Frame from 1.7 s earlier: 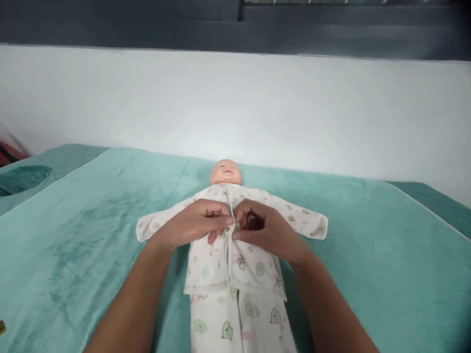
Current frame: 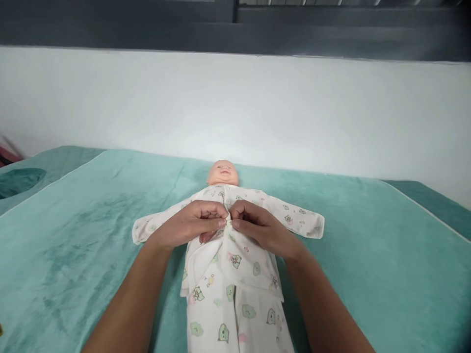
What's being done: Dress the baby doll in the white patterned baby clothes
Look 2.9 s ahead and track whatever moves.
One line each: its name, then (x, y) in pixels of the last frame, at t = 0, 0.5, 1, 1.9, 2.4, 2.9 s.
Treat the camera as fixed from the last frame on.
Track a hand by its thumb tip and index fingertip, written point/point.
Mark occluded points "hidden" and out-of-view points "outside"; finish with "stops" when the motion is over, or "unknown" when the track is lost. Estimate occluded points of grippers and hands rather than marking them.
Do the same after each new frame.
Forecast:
white patterned baby shirt: (229, 235) (229, 236) (228, 241) (228, 248) (228, 248) (228, 232)
left hand: (229, 221)/(224, 230) (231, 229)/(223, 228) (218, 244)/(214, 247) (216, 316)/(231, 297) (146, 260)/(140, 239) (132, 246)/(137, 229)
right hand: (233, 220)/(238, 226) (233, 218)/(236, 219) (229, 234)/(243, 239) (270, 286)/(258, 275) (295, 301)/(287, 296) (313, 224)/(315, 213)

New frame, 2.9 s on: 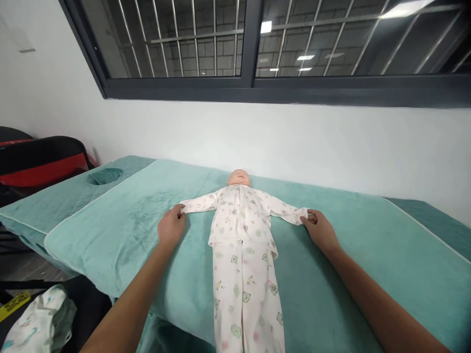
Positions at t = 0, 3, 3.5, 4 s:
baby doll: (239, 180) (239, 180) (244, 174) (250, 169)
white patterned baby shirt: (241, 213) (243, 214) (248, 201) (254, 188)
white patterned baby pants: (246, 294) (246, 294) (242, 275) (248, 256)
left hand: (182, 214)/(183, 206) (210, 233)/(207, 224) (235, 201)/(234, 196) (241, 189)/(241, 188)
right hand: (304, 218)/(308, 212) (278, 222)/(275, 232) (269, 206)/(261, 209) (272, 194)/(266, 196)

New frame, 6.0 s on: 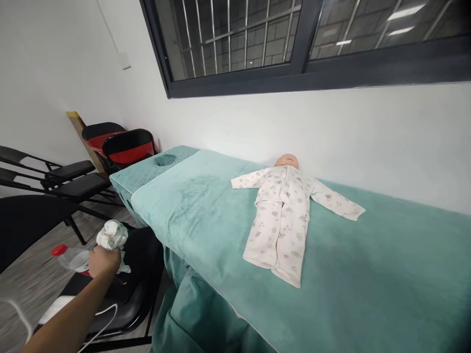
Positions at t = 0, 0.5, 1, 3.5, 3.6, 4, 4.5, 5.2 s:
crumpled white baby clothes with teal print: hidden hidden (267, 223) (361, 249) stops

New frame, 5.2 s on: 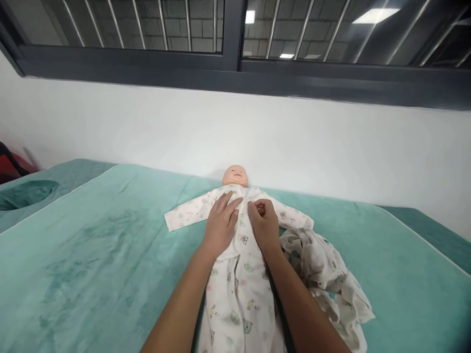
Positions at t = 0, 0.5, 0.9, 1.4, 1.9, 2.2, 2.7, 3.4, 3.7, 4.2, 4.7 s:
white patterned baby shirt: (241, 220) (239, 218) (240, 218) (241, 219) (240, 220) (243, 221) (243, 221) (245, 213) (246, 211) (237, 204) (245, 214)
left hand: (236, 210)/(243, 200) (239, 223)/(246, 213) (243, 222)/(246, 213) (242, 220)/(246, 214) (235, 216)/(247, 214) (241, 216)/(246, 213) (237, 218)/(245, 215) (249, 224)/(247, 213) (238, 219)/(238, 204) (206, 203)/(209, 197) (175, 202)/(175, 195)
right hand: (250, 203)/(254, 206) (246, 215)/(250, 222) (251, 215)/(250, 219) (248, 217)/(253, 218) (246, 223)/(248, 226) (251, 221)/(253, 225) (249, 217)/(248, 219) (281, 232)/(286, 221) (280, 227)/(280, 219) (256, 197)/(259, 206) (310, 207)/(311, 202)

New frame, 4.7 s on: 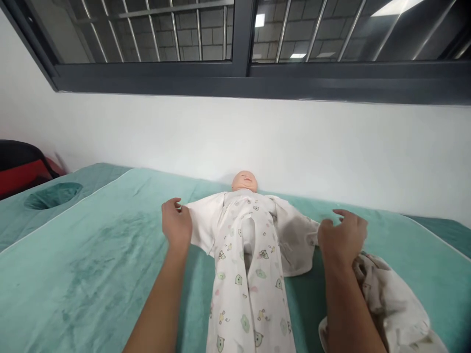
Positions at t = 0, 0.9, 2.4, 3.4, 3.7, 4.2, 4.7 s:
baby doll: (245, 194) (239, 191) (259, 204) (251, 199) (251, 199) (249, 200) (235, 198)
white patterned baby shirt: (254, 221) (250, 220) (229, 230) (222, 228) (242, 225) (261, 231) (280, 239)
left hand: (185, 207)/(184, 200) (206, 200)/(208, 201) (194, 209)/(198, 212) (194, 213)/(198, 204) (205, 213)/(212, 201) (282, 218)/(280, 215) unknown
right hand: (324, 217)/(325, 211) (224, 204)/(221, 197) (227, 200)/(227, 196) (275, 213)/(271, 202) (282, 221)/(278, 207) (292, 216)/(289, 203) (299, 214)/(293, 206)

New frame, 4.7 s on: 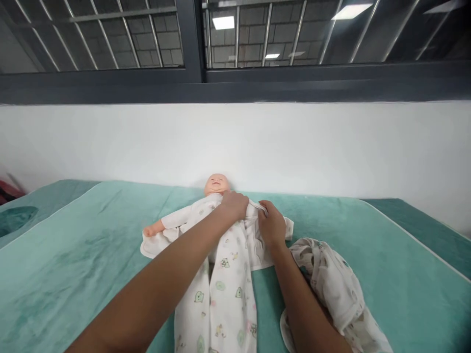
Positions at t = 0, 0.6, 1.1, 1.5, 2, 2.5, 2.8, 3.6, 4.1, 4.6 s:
baby doll: (208, 201) (191, 201) (201, 208) (215, 211) stops
white patterned baby pants: (218, 289) (218, 289) (218, 289) (195, 299) (193, 312) outside outside outside outside hidden
right hand: (263, 211)/(259, 203) (277, 210)/(272, 204) (276, 207)/(277, 200) (221, 223)/(221, 210) (212, 231)/(216, 218) (220, 258)/(229, 261) (215, 298)/(223, 280) outside/(215, 347) outside unknown

